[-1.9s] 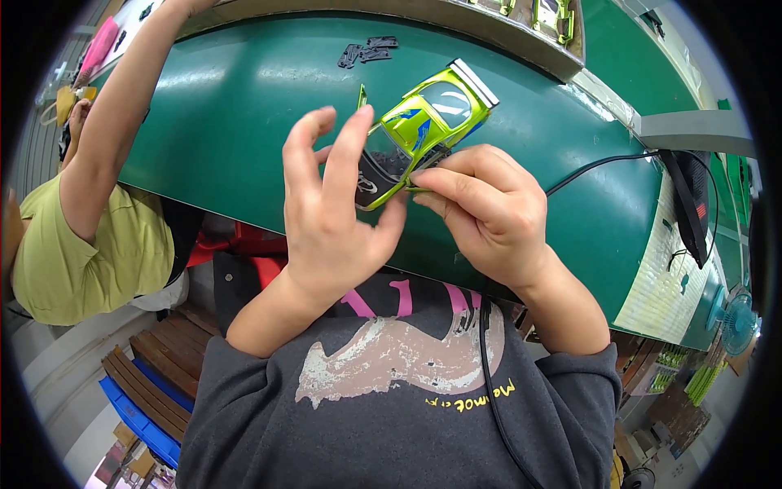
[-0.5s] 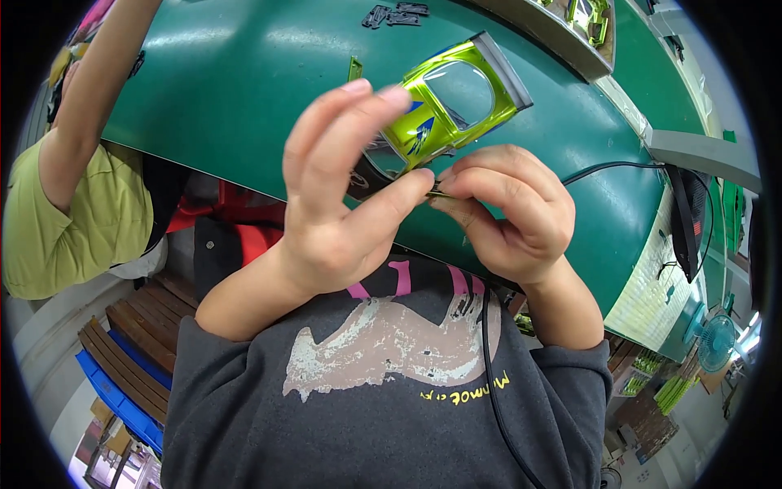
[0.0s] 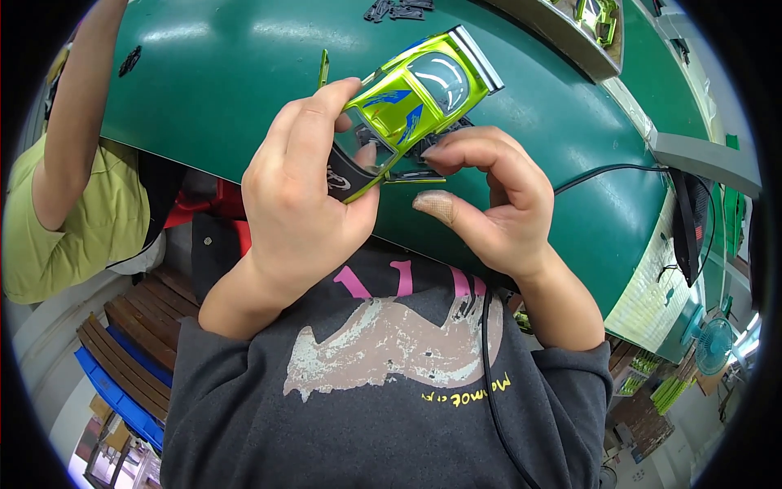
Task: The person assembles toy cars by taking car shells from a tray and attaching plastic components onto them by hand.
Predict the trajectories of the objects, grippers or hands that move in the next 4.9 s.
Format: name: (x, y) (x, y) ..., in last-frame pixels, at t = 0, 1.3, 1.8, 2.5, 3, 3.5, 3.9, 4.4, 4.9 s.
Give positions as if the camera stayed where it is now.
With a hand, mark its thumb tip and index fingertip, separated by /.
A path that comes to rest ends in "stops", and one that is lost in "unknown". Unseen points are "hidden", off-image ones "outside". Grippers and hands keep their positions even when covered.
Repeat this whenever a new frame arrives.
lime green toy car shell: (403, 112) (264, 104) (353, 170) (436, 247) (440, 267) (436, 275) (436, 281) (441, 293) (414, 112)
black plastic door panel: (415, 176) (265, 174) (327, 235) (393, 286) (396, 308) (389, 310) (387, 311) (387, 330) (332, 108)
black plastic door panel: (418, 4) (418, 4) (437, 28) (440, 198) (450, 206) (457, 208) (440, 213) (431, 221) hidden
left hand: (355, 153)/(363, 83) (266, 150)/(236, 102) (292, 194)/(315, 133) (395, 226)/(431, 158) (409, 246)/(434, 178) (399, 248)/(430, 225) (388, 261)/(425, 232) (379, 277)/(419, 235) (384, 139)/(412, 145)
right hand: (419, 199)/(434, 159) (435, 17)/outside (454, 39)/(450, 27) (463, 201)/(463, 190) (459, 209)/(472, 193) (442, 220)/(449, 200) (450, 217)/(449, 195) (443, 221)/(446, 205) (449, 184)/(441, 165)

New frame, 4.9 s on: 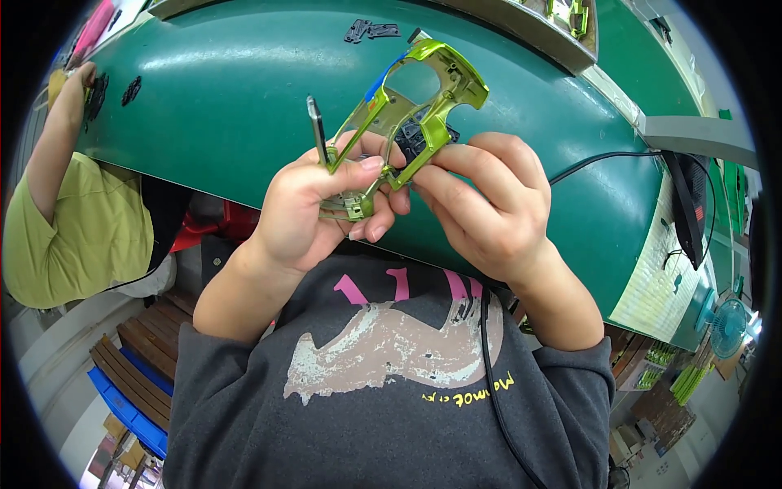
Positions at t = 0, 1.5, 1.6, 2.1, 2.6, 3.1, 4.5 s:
lime green toy car shell: (393, 125) (425, 253) (426, 259) (427, 255) (418, 258) (427, 244) hidden
black plastic door panel: (318, 128) (382, 295) (382, 301) (385, 294) (371, 299) (384, 289) hidden
left hand: (367, 153)/(395, 157) (387, 238)/(410, 147) (394, 245)/(419, 151) (393, 240)/(416, 143) (387, 218)/(367, 111) (387, 216)/(395, 119) outside
right hand: (436, 190)/(423, 173) (440, 211)/(434, 180) (434, 218)/(431, 191) (428, 205)/(428, 190) (438, 200)/(440, 176) (446, 196)/(448, 153) (452, 138)/(484, 82)

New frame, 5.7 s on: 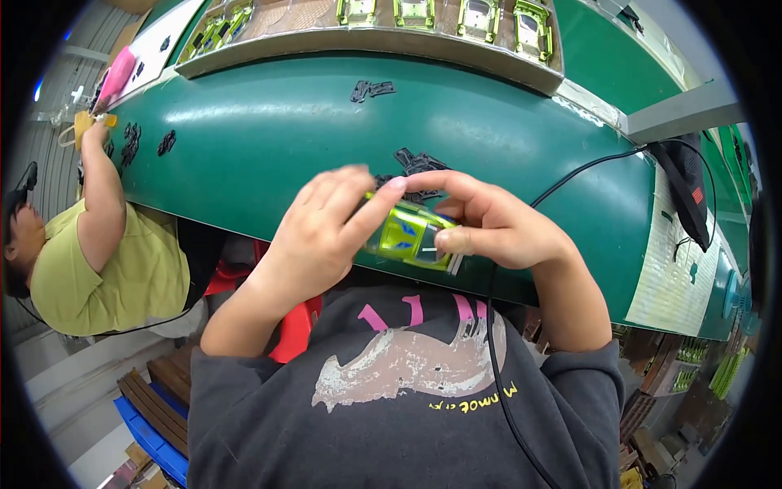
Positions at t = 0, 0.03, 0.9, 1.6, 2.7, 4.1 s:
lime green toy car shell: (409, 232) (406, 241) (401, 212) (375, 212) (342, 183) (397, 183)
black plastic door panel: hidden hidden hidden hidden (420, 175) (398, 224)
left hand: (349, 222)/(387, 168) (353, 225)/(393, 173) (358, 242)/(370, 182) (338, 241)/(339, 197) (325, 221)/(313, 175) (355, 212)/(355, 164)
right hand: (434, 244)/(401, 185) (432, 246)/(400, 187) (445, 236)/(449, 222) (389, 271)/(387, 244) (422, 174)/(440, 176) (411, 222)/(402, 212)

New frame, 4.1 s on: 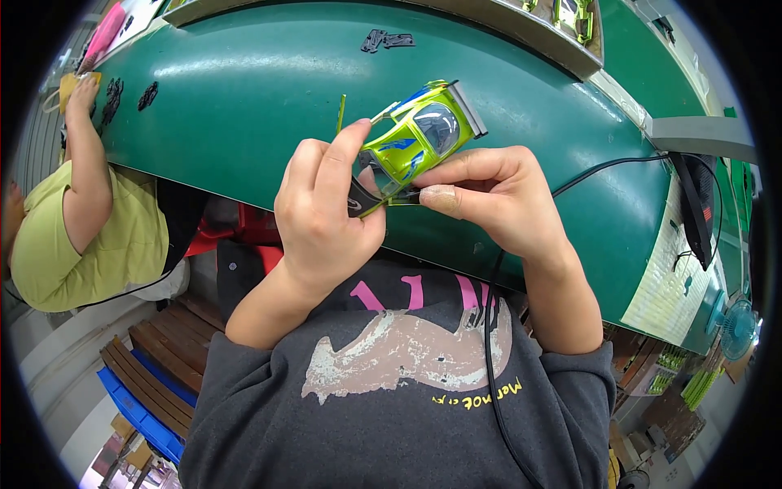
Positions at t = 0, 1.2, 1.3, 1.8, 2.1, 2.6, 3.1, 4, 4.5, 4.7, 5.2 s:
lime green toy car shell: (406, 147) (400, 135) (399, 135) (392, 138) (398, 141) (387, 143) (390, 142) (364, 172) (448, 251) (457, 252) (449, 268)
black plastic door panel: (408, 196) (405, 192) (408, 194) (419, 204) (421, 207) (398, 207) (395, 200) (348, 237) (411, 293) (418, 294) (408, 308)
black plastic door panel: (400, 40) (400, 40) (400, 40) (400, 40) (400, 40) (400, 40) (400, 40) (436, 43) (453, 198) (454, 199) (444, 210)
left hand: (358, 176)/(366, 121) (367, 179)/(366, 108) (385, 197)/(414, 154) (379, 203)/(392, 188) (385, 207)/(396, 196) (353, 186)/(344, 122) (352, 183)/(346, 130) (314, 196)/(324, 145) (411, 242)/(429, 166) (419, 243)/(441, 165) (419, 266)/(441, 182)
right hand: (425, 195)/(414, 181) (423, 202)/(416, 180) (429, 207)/(420, 184) (416, 213)/(429, 191) (419, 215)/(431, 199) (406, 219)/(416, 190) (403, 211)/(411, 195) (438, 50)/(437, 37) (470, 208)/(471, 189) (464, 209)/(470, 194) (449, 214)/(469, 201)

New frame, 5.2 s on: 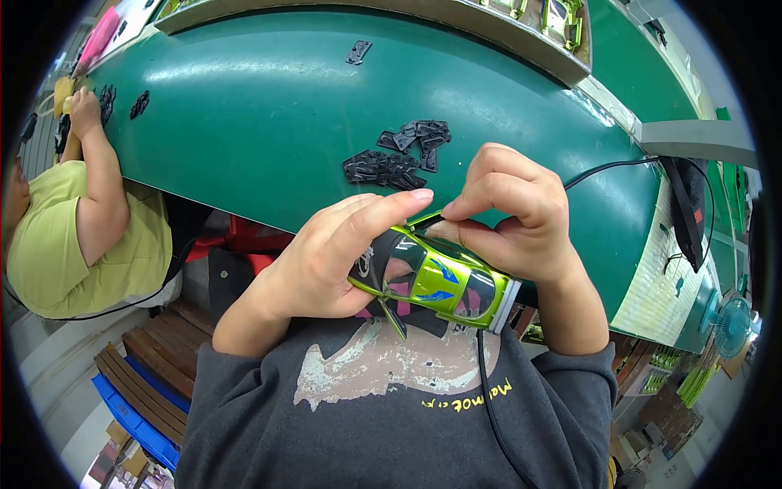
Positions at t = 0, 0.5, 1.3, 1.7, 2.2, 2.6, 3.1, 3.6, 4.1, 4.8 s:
lime green toy car shell: (434, 279) (436, 292) (440, 297) (435, 301) (382, 146) (393, 157) (363, 148) (428, 295) (421, 304) (403, 223)
black plastic door panel: (393, 318) (392, 334) (395, 334) (387, 337) (306, 162) (337, 147) (293, 152) (383, 331) (372, 333) hidden
black plastic door panel: (428, 222) (432, 232) (444, 226) (423, 232) (414, 217) (407, 206) (399, 193) (417, 226) hidden hidden
left hand: (405, 276)/(425, 195) (409, 290)/(419, 199) (407, 285)/(429, 242) (385, 284)/(415, 250) (350, 175)/(392, 175) (357, 171)/(405, 187) (328, 171)/(376, 176) (390, 268)/(405, 209) (388, 278)/(414, 210) (373, 220)/(388, 139)
right hand: (434, 225)/(453, 213) (437, 248)/(452, 225) (438, 236)/(441, 215) (435, 233)/(435, 217) (434, 213)/(428, 197) (433, 212)/(421, 200) (445, 184)/(445, 151) (436, 227)/(430, 207) (425, 238)/(423, 227) (416, 275)/(404, 176)

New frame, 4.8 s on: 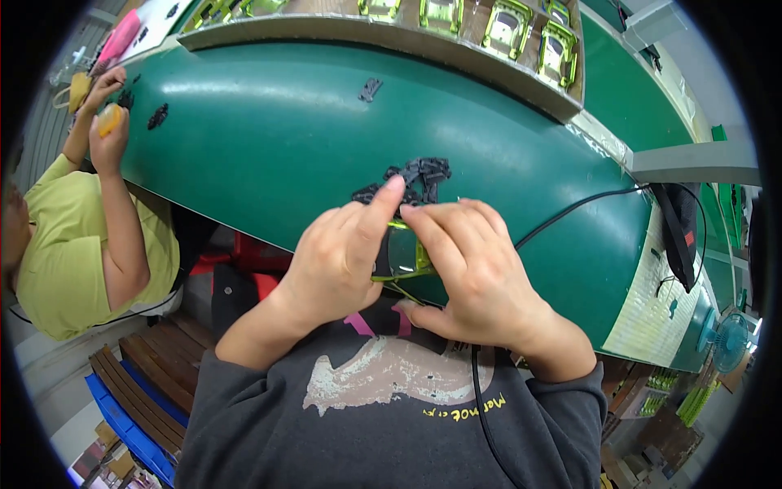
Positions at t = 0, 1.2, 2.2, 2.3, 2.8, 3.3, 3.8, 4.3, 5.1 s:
lime green toy car shell: (406, 251) outside outside outside outside outside hidden hidden hidden
lime green toy car shell: hidden (582, 5) (550, 8) (549, 8) (468, 60) (416, 282) (406, 231) (373, 220) (325, 188)
left hand: (378, 247)/(396, 176) outside (333, 146)/(318, 95) (350, 176)/(341, 124) (377, 184)/(384, 108) (367, 261)/(405, 191) (371, 241)/(383, 209) (330, 235)/(333, 199) (304, 215)/(289, 178)
right hand: (416, 298)/(409, 209) (449, 202)/(468, 148) outside outside (496, 109)/(501, 39) (437, 242)/(436, 205) (448, 265)/(449, 255) (388, 298)/(382, 270) (438, 182)/(449, 167)

